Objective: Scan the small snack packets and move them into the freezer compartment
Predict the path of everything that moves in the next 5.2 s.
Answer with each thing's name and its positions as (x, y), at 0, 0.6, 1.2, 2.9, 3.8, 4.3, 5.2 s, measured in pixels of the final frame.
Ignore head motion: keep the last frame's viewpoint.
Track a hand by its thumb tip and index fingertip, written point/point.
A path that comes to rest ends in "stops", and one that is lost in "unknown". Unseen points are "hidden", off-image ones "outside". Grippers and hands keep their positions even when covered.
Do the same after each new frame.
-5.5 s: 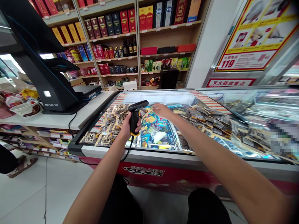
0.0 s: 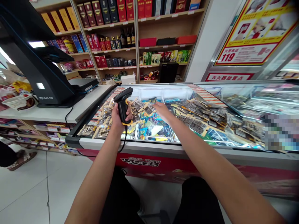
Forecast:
black and yellow barcode scanner: (122, 102) (125, 104) (126, 104) (125, 103) (130, 107) (142, 115) (124, 103)
small brown snack packet: hidden hidden (176, 105) (146, 115) hidden hidden hidden
small brown snack packet: hidden hidden hidden hidden (178, 102) (167, 101) (145, 114)
left hand: (117, 100)/(128, 105) (120, 99)/(131, 106) (121, 99)/(131, 107) (119, 100)/(129, 108) (127, 101)/(136, 108) (139, 112)/(142, 120) (118, 99)/(130, 105)
right hand: (149, 105)/(149, 104) (154, 109)/(154, 102) (170, 106)/(176, 100) (147, 112)/(148, 112) (172, 105)/(180, 98) (171, 91)/(161, 96) (150, 113)/(152, 112)

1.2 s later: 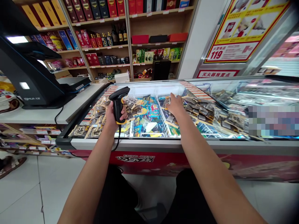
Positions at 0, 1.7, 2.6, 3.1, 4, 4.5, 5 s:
black and yellow barcode scanner: (118, 101) (117, 101) (122, 104) (134, 112) (115, 101) (118, 102) (127, 107)
small brown snack packet: (168, 101) (139, 113) hidden hidden hidden hidden hidden
small brown snack packet: hidden hidden (169, 98) (159, 98) (138, 112) hidden hidden
left hand: (112, 97)/(123, 105) (110, 98)/(121, 105) (118, 99)/(128, 106) (130, 109)/(135, 117) (109, 97)/(122, 103) (112, 97)/(124, 103) (123, 101)/(131, 108)
right hand: (162, 102)/(168, 96) (140, 110)/(141, 110) (164, 102)/(172, 94) (162, 88)/(153, 93) (142, 110)/(145, 110) (153, 103)/(154, 97) (164, 107)/(170, 97)

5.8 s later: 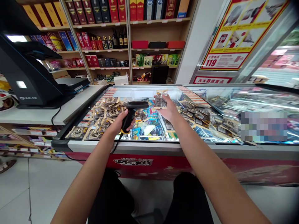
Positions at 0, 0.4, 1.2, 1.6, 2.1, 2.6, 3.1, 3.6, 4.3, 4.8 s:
black and yellow barcode scanner: (132, 111) (134, 114) (126, 109) (127, 109) (128, 110) (128, 110) (129, 110) stops
small brown snack packet: (160, 100) (157, 101) (146, 110) hidden hidden hidden hidden hidden hidden hidden
small brown snack packet: hidden hidden hidden hidden hidden (161, 107) (156, 103) (155, 104) (145, 106) hidden
left hand: (129, 109)/(134, 117) (131, 111)/(137, 120) (123, 103)/(132, 111) (124, 104)/(132, 112) (126, 104)/(134, 112) (126, 105)/(133, 112) (127, 105)/(133, 113) stops
right hand: (161, 94)/(162, 94) (160, 92)/(156, 96) (149, 106)/(151, 104) unknown

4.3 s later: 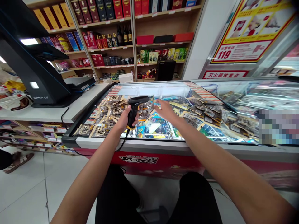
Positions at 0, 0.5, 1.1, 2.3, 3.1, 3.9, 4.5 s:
black and yellow barcode scanner: (134, 108) (135, 108) (135, 109) (125, 102) (129, 104) (130, 105) (136, 108)
small brown snack packet: hidden (184, 117) (160, 100) (152, 104) hidden hidden hidden
small brown snack packet: hidden hidden hidden hidden hidden (175, 97) (166, 101)
left hand: (132, 103)/(138, 112) (132, 104)/(139, 113) (134, 104)/(139, 113) (121, 98)/(131, 105) (125, 99)/(133, 107) (126, 101)/(134, 108) (133, 106)/(138, 114)
right hand: (155, 106)/(155, 102) (179, 123)/(184, 117) (162, 91)/(160, 94) (156, 99)/(157, 100) (191, 107)/(202, 102) (176, 90)/(177, 92) (169, 88)/(161, 92)

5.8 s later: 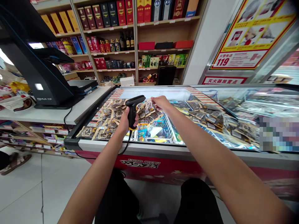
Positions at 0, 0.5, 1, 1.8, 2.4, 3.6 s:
small brown snack packet: (149, 108) (162, 135) stops
small brown snack packet: hidden hidden hidden hidden (188, 95) (159, 103)
left hand: (129, 103)/(137, 112) (131, 104)/(137, 113) (134, 107)/(140, 114) (134, 107)/(141, 114) (134, 108)/(141, 115) (126, 103)/(136, 110)
right hand: (148, 98)/(152, 100) (186, 102)/(189, 101) (189, 109)/(194, 105) unknown

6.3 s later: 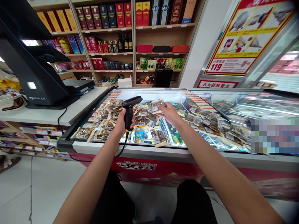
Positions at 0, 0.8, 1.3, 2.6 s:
right hand: (155, 105)/(157, 102) (179, 112)/(188, 113) (176, 115)/(180, 112) unknown

